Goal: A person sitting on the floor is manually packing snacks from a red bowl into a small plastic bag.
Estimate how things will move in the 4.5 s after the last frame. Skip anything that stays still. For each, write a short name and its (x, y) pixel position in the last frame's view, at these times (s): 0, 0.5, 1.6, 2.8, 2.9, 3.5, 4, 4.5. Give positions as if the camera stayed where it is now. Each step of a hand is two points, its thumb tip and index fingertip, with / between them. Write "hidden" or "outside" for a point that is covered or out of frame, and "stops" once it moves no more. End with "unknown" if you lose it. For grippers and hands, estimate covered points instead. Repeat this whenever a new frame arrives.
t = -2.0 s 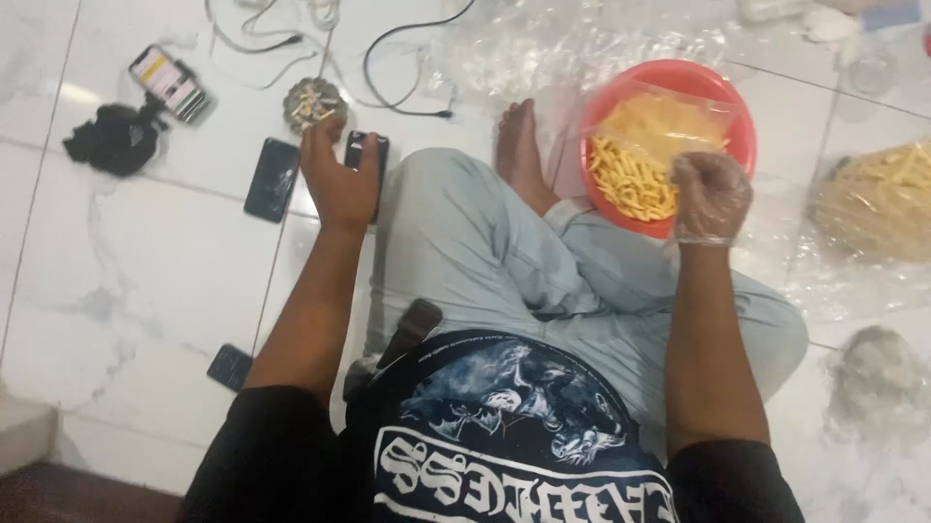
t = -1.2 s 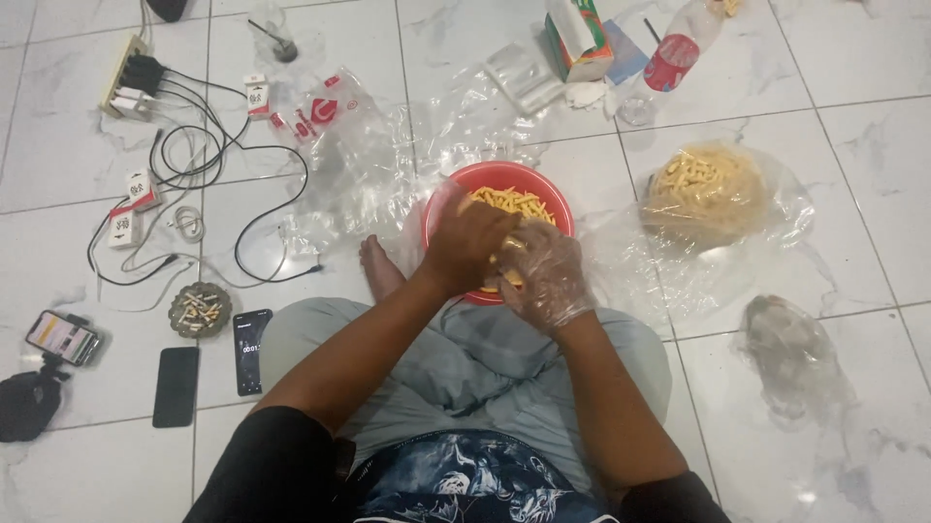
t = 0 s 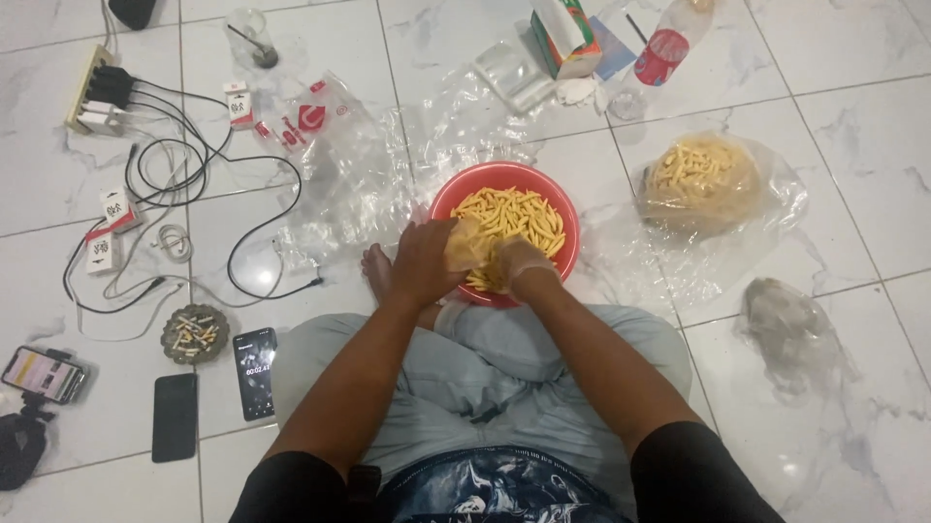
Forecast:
left hand: (468, 270)/(458, 219) (464, 275)/(458, 223) (470, 258)/(455, 217) (465, 255)/(446, 214) (465, 253)/(447, 213) (468, 250)/(449, 213) (470, 269)/(464, 223) (470, 267)/(461, 222)
right hand: (494, 268)/(499, 260) (508, 230)/(512, 225) (475, 246)/(475, 234) (498, 230)/(495, 224) (480, 243)/(478, 234) (473, 256)/(475, 248) (469, 260)/(475, 257) (474, 236)/(480, 238)

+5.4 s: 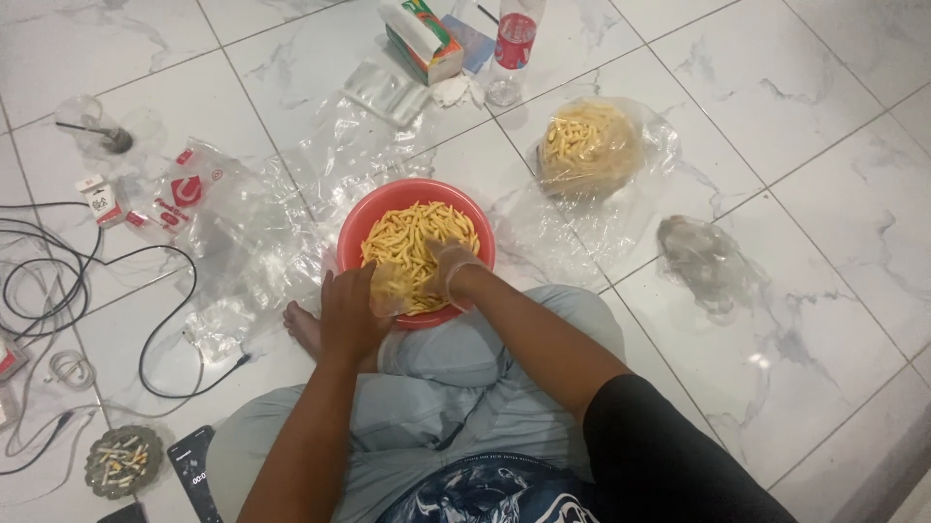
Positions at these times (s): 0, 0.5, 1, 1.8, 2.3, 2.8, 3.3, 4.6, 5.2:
small clear plastic snack bag: (386, 292) (387, 291) (380, 286) (386, 298) (400, 301) (397, 293) (409, 282) (359, 336) (371, 318)
left hand: (395, 311)/(374, 261) (396, 314)/(374, 261) (395, 307)/(364, 260) (393, 309)/(376, 264) (414, 306)/(393, 269) (401, 303)/(372, 255) (389, 295)/(373, 262) (307, 295)/(276, 321) (330, 291)/(301, 306)
right hand: (420, 295)/(426, 239) (443, 287)/(444, 287) (426, 280)/(430, 271) (387, 294)/(377, 291) (405, 283)/(410, 260) (423, 278)/(416, 267) (433, 295)/(448, 281) (381, 369)/(371, 342) (404, 345)/(409, 342)

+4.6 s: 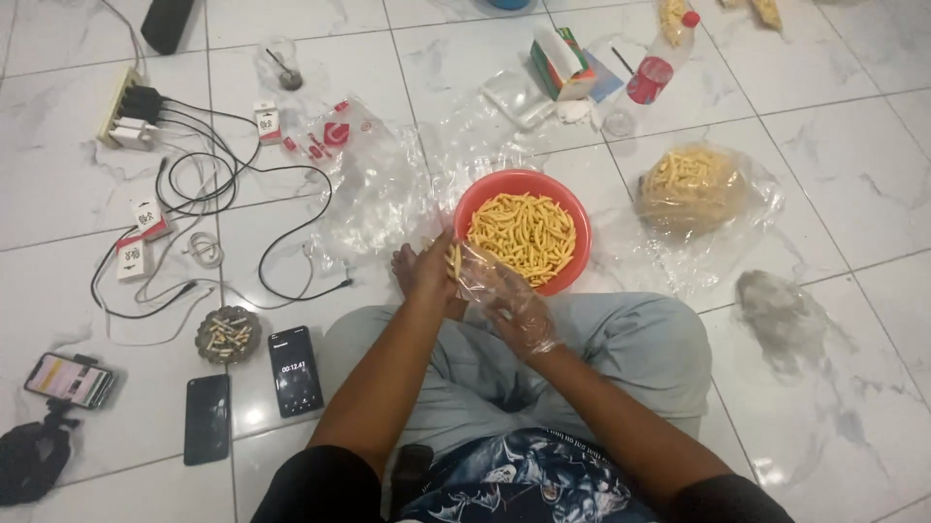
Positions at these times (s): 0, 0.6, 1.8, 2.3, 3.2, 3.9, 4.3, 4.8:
small clear plastic snack bag: (477, 273) (486, 265) (511, 255) (483, 245) (502, 264) (485, 257) stops
left hand: (457, 221)/(407, 244) (458, 232)/(418, 244) (515, 282)/(510, 219) (489, 252)/(477, 224) (512, 289)/(514, 228) (487, 276)/(483, 231) (496, 278)/(482, 240) (504, 278)/(484, 241)
right hand: (486, 308)/(484, 282) (514, 291)/(519, 290) (531, 276)/(526, 276) (527, 258)/(535, 225) (504, 288)/(493, 262) (526, 252)/(536, 214) (527, 276)/(524, 275) (532, 277)/(530, 271)

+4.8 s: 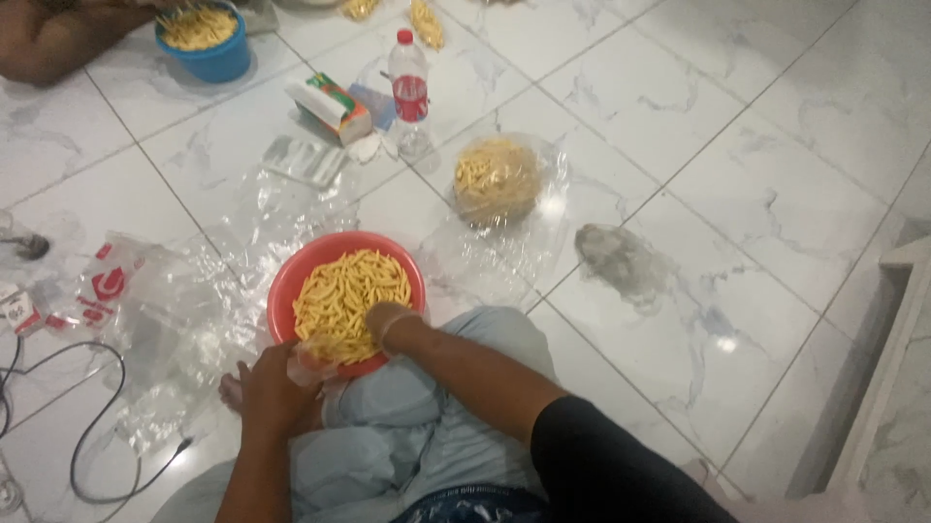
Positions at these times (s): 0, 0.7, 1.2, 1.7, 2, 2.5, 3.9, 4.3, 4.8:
small clear plastic snack bag: (311, 363) (324, 340) (339, 362) (335, 344) (338, 353) (302, 344) (287, 352) (317, 351) (312, 350)
left hand: (331, 375)/(298, 344) (335, 365)/(303, 326) (335, 365)/(326, 324) (342, 359)/(324, 322) (346, 372)/(310, 333) (302, 366)/(274, 329) (302, 374)/(262, 345) (316, 369)/(293, 337) (322, 373)/(287, 337)
right hand: (382, 341)/(380, 334) (382, 270)/(397, 254) (359, 359)/(355, 351) (350, 358)/(344, 346) (352, 342)/(347, 330) (334, 270)/(329, 242) (359, 303)/(359, 286) (333, 346)/(328, 338) (341, 320)/(351, 306)

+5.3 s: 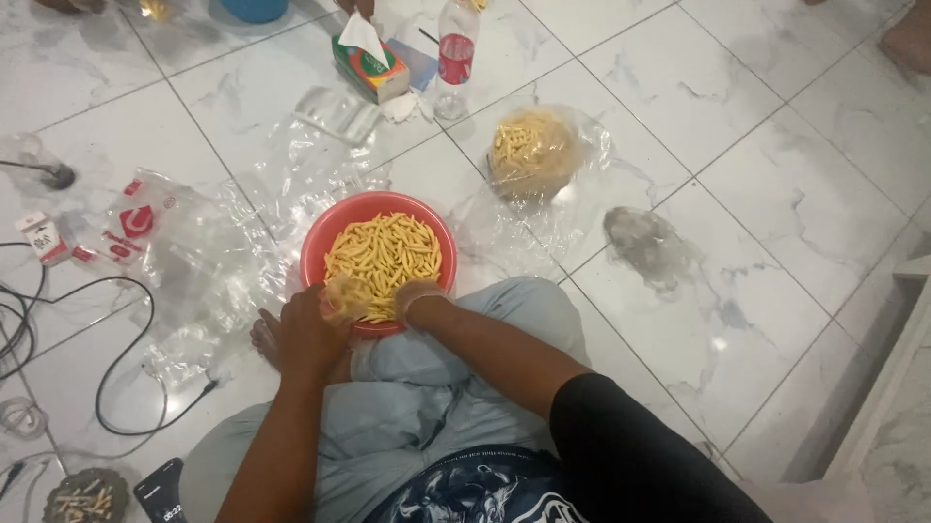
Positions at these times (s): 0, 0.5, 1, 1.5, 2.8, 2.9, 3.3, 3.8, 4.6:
small clear plastic snack bag: (343, 302) (341, 306) (352, 302) (354, 302) (341, 325) (346, 326) (349, 323) (354, 301) (342, 299)
left hand: (357, 325)/(320, 286) (357, 320)/(320, 293) (369, 325)/(338, 286) (370, 327)/(349, 282) (373, 344)/(362, 300) (376, 341)/(368, 298) (380, 335)/(363, 295) (364, 328)/(339, 282) (353, 329)/(316, 286)
right hand: (398, 310)/(407, 307) (395, 302)/(400, 299) (368, 283)/(370, 265) (365, 312)/(361, 301) (371, 355)/(369, 343) (369, 356)/(374, 340) (356, 360)/(362, 350) (375, 303)/(373, 287) (394, 315)/(402, 313)

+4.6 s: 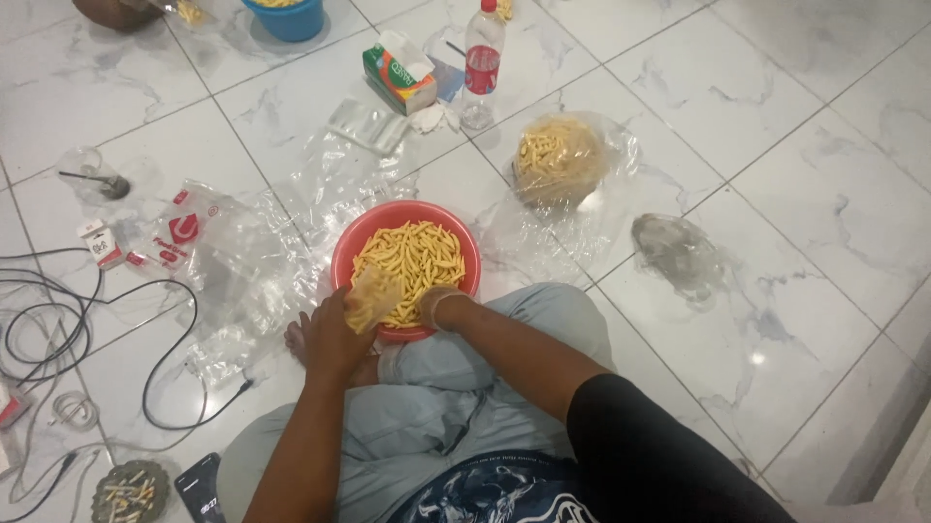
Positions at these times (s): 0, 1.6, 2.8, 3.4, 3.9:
right hand: (420, 317)/(428, 315) (463, 114)/(463, 114) (398, 290)/(400, 282) (397, 293)/(390, 290) (408, 277)/(400, 264)

